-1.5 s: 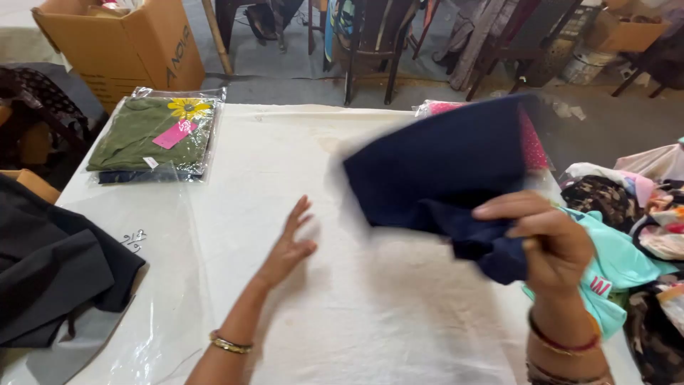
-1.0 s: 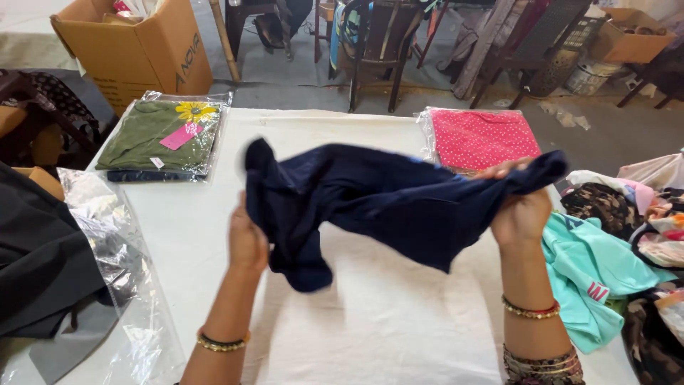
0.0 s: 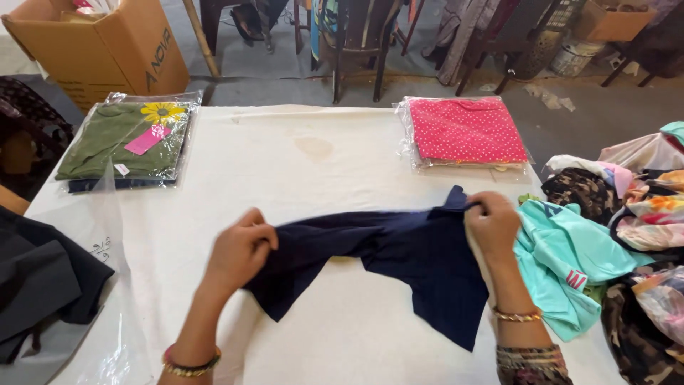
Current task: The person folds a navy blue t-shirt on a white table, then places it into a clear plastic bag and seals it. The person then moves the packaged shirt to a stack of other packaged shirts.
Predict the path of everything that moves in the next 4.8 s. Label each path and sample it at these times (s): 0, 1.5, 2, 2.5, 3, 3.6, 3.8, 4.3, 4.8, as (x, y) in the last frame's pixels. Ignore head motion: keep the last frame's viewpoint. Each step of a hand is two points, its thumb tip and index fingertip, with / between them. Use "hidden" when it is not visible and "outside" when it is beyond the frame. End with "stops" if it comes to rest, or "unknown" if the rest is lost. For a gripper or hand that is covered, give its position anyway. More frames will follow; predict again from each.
navy blue t-shirt: (385, 248) (358, 232) (350, 210) (343, 128) (317, 244) (320, 248) (322, 248) (308, 222) (311, 225)
left hand: (270, 244)/(275, 247) (192, 238)/(194, 235) (203, 195)/(202, 185) (168, 119)/(171, 99) (177, 289)/(190, 258) (240, 172)/(235, 161) (235, 166)/(229, 159) (289, 159)/(293, 147) (242, 249)/(238, 216)
right hand: (479, 203)/(473, 199) (452, 332)/(444, 323) (493, 186)/(495, 185) (506, 104)/(494, 93) (449, 238)/(440, 231) (428, 155)/(432, 146) (414, 140)/(425, 125) (323, 177)/(323, 152) (398, 231)/(398, 203)

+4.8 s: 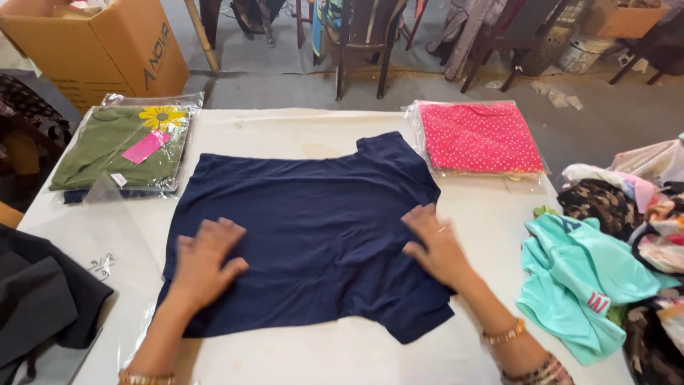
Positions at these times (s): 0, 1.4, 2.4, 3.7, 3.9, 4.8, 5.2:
navy blue t-shirt: (315, 241) (309, 250) (309, 259) (313, 253) (309, 254) (317, 251) (320, 222)
left hand: (244, 265)/(240, 230) (434, 359)/(454, 340) (347, 227)/(347, 203) (208, 289)/(189, 258) (181, 302)/(167, 271) (169, 304)/(184, 297) (193, 237)/(192, 224)
right hand: (406, 248)/(406, 218) (453, 273)/(458, 248) (359, 223)/(360, 195) (400, 263)/(401, 230) (424, 260)/(430, 227) (471, 351)/(439, 337) (448, 232)/(446, 229)

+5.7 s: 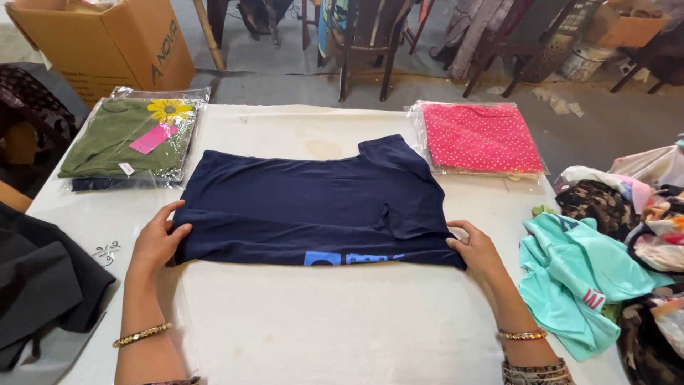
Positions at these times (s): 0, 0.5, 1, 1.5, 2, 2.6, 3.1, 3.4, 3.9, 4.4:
navy blue t-shirt: (317, 212) (317, 215) (317, 215) (317, 218) (322, 229) stops
clear plastic bag: (120, 299) (120, 299) (120, 299) (120, 299) (120, 299) (93, 330) (81, 314) (90, 313) stops
left hand: (190, 230)/(181, 203) (192, 241)/(187, 213) (192, 250)/(194, 225) (191, 259)/(194, 237) (190, 285)/(193, 276) (176, 330)/(147, 287) (106, 334)/(106, 318) (269, 265)/(273, 261) (248, 264)/(250, 246) (259, 250)/(265, 239)
right hand: (445, 241)/(444, 227) (435, 242)/(442, 213) (444, 280)/(441, 251) (452, 269)/(450, 248) (477, 279)/(469, 267) (457, 263)/(456, 238) (458, 257)/(459, 235) (400, 263)/(397, 238) (422, 251)/(424, 223) (407, 251)/(410, 225)

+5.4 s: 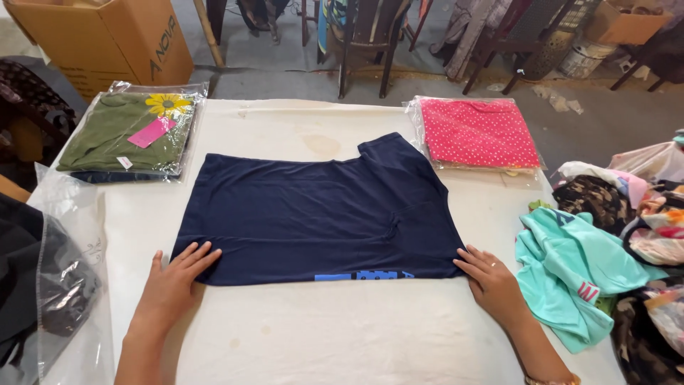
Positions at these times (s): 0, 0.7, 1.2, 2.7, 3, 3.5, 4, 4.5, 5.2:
navy blue t-shirt: (321, 221) (323, 221) (335, 250) (329, 249) (326, 247) (334, 253) (332, 256) stops
left hand: (192, 285)/(221, 251) (184, 276)/(207, 256) (207, 309)/(235, 276) (236, 188)/(238, 176) (232, 186)/(236, 184) (213, 202)/(216, 198) (203, 217)/(212, 215) (214, 221)/(219, 217) (200, 219)/(214, 217)
right hand: (470, 273)/(457, 259) (482, 257)/(478, 251) (492, 279)/(473, 256) (406, 157)/(403, 137) (426, 156)/(422, 144) (466, 208)/(453, 197) (462, 232)/(451, 229) (449, 243)/(444, 237) (418, 266)/(418, 249)

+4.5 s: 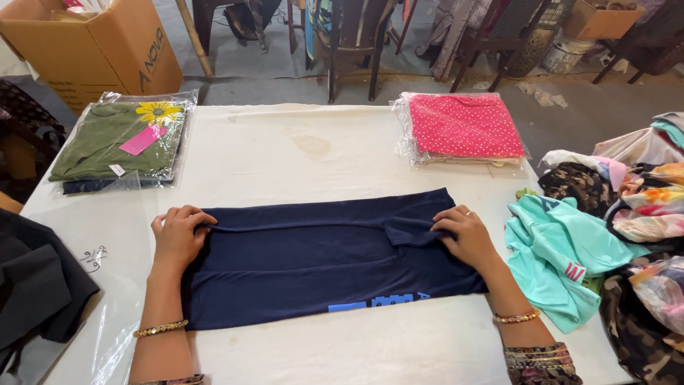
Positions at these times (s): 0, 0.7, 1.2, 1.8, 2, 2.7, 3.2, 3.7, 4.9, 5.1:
navy blue t-shirt: (329, 259) (326, 261) (324, 260) (328, 259) (328, 258) (331, 247) (342, 248) (340, 242) (353, 240) (356, 239)
left hand: (208, 229)/(213, 224) (194, 228)/(208, 225) (293, 221)/(287, 195) (209, 221)/(188, 203) (212, 221)/(199, 215) (321, 214)/(316, 195) (241, 222)/(220, 199) (221, 267)/(186, 263) (264, 274)/(255, 240) (236, 263)/(223, 244)
right hand: (443, 238)/(437, 231) (413, 262)/(412, 245) (399, 215)/(405, 188) (439, 211)/(453, 189) (440, 210)/(451, 198) (370, 218)/(374, 190) (436, 222)/(444, 197) (297, 208)/(292, 193) (261, 188)/(249, 195) (243, 191)/(233, 193)

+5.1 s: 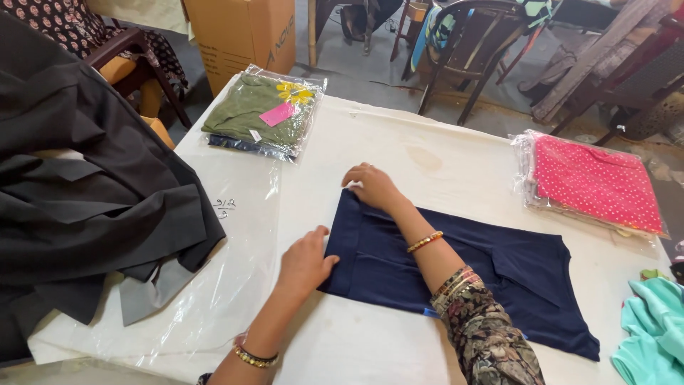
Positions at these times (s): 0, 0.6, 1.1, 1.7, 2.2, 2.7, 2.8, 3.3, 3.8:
navy blue t-shirt: (460, 269) (473, 277) (492, 280) (498, 280) (509, 290) (503, 289) (504, 288) (566, 279) (503, 225)
left hand: (338, 254)/(332, 232) (364, 279)/(368, 240) (524, 322)/(542, 312) (575, 347)/(585, 334) (546, 267)/(557, 263) (548, 256)/(560, 252) (550, 261)/(570, 248) (558, 213)/(571, 197) (494, 151)/(500, 136)
right hand: (354, 188)/(346, 186) (384, 197)/(376, 194) (517, 230)/(511, 224) (545, 249)/(545, 242) (575, 317)/(579, 314) (577, 351)/(595, 336) (575, 351)/(603, 327) (633, 335)/(664, 303) (598, 210)/(608, 192)

